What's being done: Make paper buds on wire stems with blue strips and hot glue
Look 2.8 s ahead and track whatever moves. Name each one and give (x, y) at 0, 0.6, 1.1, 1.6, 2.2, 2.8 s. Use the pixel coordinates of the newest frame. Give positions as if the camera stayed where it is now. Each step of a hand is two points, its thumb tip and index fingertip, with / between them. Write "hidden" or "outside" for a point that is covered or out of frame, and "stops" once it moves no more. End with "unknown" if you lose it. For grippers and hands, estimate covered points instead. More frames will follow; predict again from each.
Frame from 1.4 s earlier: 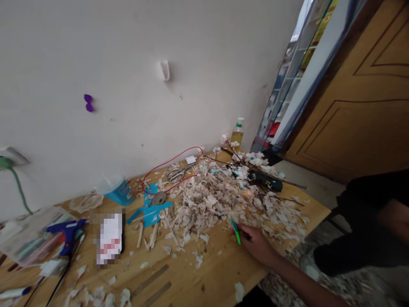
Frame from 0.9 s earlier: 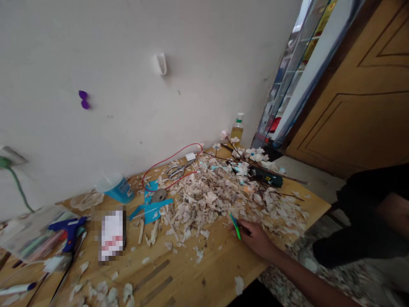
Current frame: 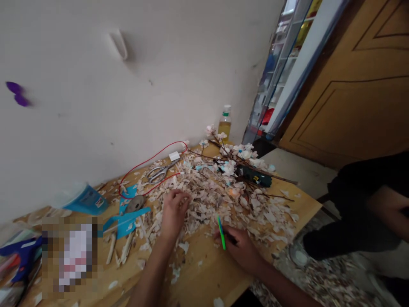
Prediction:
green and blue scissors: (221, 232) (164, 177) (154, 180) (164, 172) (157, 182) (163, 177)
small pale papery petal: hidden (154, 184) (140, 182) (152, 185) (146, 188) (154, 185)
left hand: (189, 197)/(190, 197) (148, 184)/(147, 186) (127, 184)/(130, 182) (150, 185)/(153, 185) (141, 183)/(141, 182) (153, 191)/(155, 187)
right hand: (220, 238)/(214, 237) (148, 191)/(157, 176) (142, 196)/(149, 183) (150, 183)/(158, 179) (143, 192)/(148, 183) (150, 183)/(156, 178)

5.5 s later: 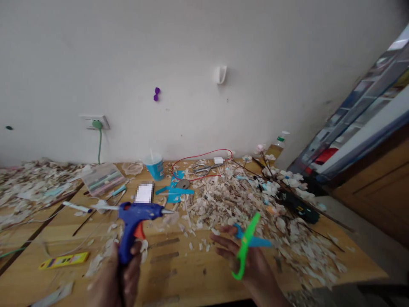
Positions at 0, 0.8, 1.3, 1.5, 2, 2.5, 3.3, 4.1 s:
green and blue scissors: (247, 241) (246, 252) outside (293, 296) (256, 255) (244, 256) (256, 264) outside
blue hot glue gun: (136, 218) (195, 264) (184, 246) (199, 267) (212, 271) (214, 254) (207, 259) (203, 255)
small pale papery petal: (215, 232) (232, 252) (248, 269) (256, 277) (236, 255) (229, 250) (238, 260) hidden
left hand: (124, 236)/(135, 248) (172, 267)/(173, 263) (169, 256)/(169, 258) (182, 277)/(181, 276) (192, 282)/(195, 294) (197, 275)/(203, 287) (192, 285)/(195, 294) (186, 273)/(196, 279)
right hand: (228, 253)/(227, 238) (227, 256)/(233, 242) outside outside/(271, 286) (237, 263)/(241, 253) (228, 259)/(233, 249) (232, 263)/(238, 259) outside

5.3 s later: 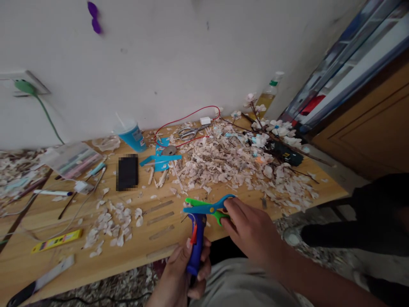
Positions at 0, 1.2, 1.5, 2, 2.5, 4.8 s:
green and blue scissors: (210, 209) (219, 197) (224, 199) (224, 205) (224, 206) (235, 206)
blue hot glue gun: (197, 232) (197, 233) (198, 234) (201, 239) (204, 241) (212, 226)
left hand: (193, 240)/(209, 243) (189, 244)/(204, 256) (188, 242)/(203, 250) (194, 244)/(205, 252) (195, 249)/(209, 262) (201, 231)/(207, 255)
right hand: (226, 212)/(222, 208) (235, 197)/(231, 198) (238, 202)/(230, 191) (240, 206)/(236, 203) (243, 205)/(241, 207) (252, 212)/(240, 206)

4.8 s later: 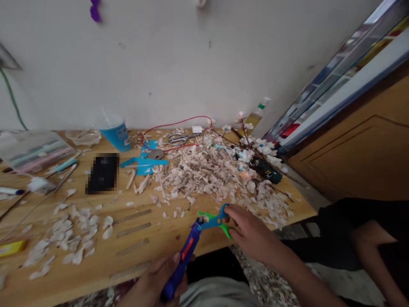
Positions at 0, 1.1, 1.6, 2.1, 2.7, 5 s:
green and blue scissors: (217, 221) (224, 233) (225, 229) (211, 223) (210, 222) (207, 221)
blue hot glue gun: (190, 244) (191, 244) (129, 192) (78, 148) (125, 143) (146, 135)
left hand: (177, 250)/(182, 278) (179, 264)/(183, 278) unknown
right hand: (233, 229)/(221, 221) (229, 241)/(226, 225) (225, 233)/(221, 218) (218, 227)/(212, 214) stops

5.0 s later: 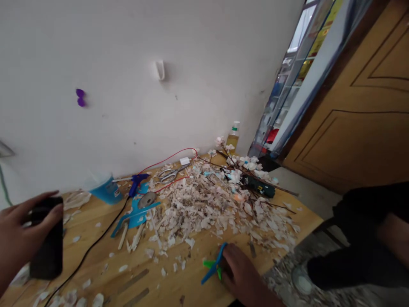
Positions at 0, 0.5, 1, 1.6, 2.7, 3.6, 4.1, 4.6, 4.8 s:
green and blue scissors: (215, 266) (237, 265) (235, 256) (228, 243) (224, 247) (248, 235) (237, 260) outside outside
black smartphone: hidden hidden hidden (202, 270) (196, 263) (79, 230) (74, 231) (67, 234) (67, 234)
right hand: (229, 270)/(218, 256) (235, 267)/(224, 250) (226, 266)/(218, 256) (225, 249)/(213, 245) (223, 255)/(211, 249) (237, 244)/(232, 237) (231, 263)/(227, 265) outside (224, 304)/(208, 301)

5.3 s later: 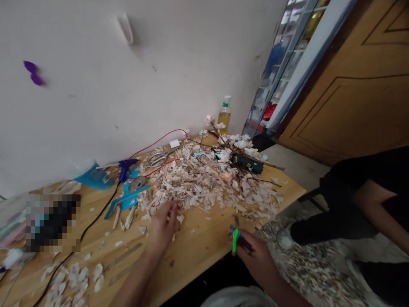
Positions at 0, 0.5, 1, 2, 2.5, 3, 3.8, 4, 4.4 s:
green and blue scissors: (235, 239) (227, 230) (252, 217) (297, 200) (239, 244) (209, 195) (194, 179) (225, 187) (215, 186)
larger pale papery scrap: hidden (210, 162) (196, 184) (258, 213) hidden hidden hidden hidden hidden
left hand: (178, 204)/(183, 201) (212, 163)/(212, 163) (201, 186)/(195, 180) outside/(288, 295) (225, 267)/(223, 251) (237, 296)/(241, 280) (198, 198)/(199, 193) (208, 201)/(205, 197) (200, 192)/(199, 192)
right hand: (232, 241)/(228, 232) (225, 239)/(228, 224) (240, 228)/(242, 210) (264, 212)/(271, 191) (244, 242)/(238, 231) (218, 196)/(213, 192) (202, 188)/(198, 181) (235, 194)/(233, 188) (217, 198)/(217, 190)

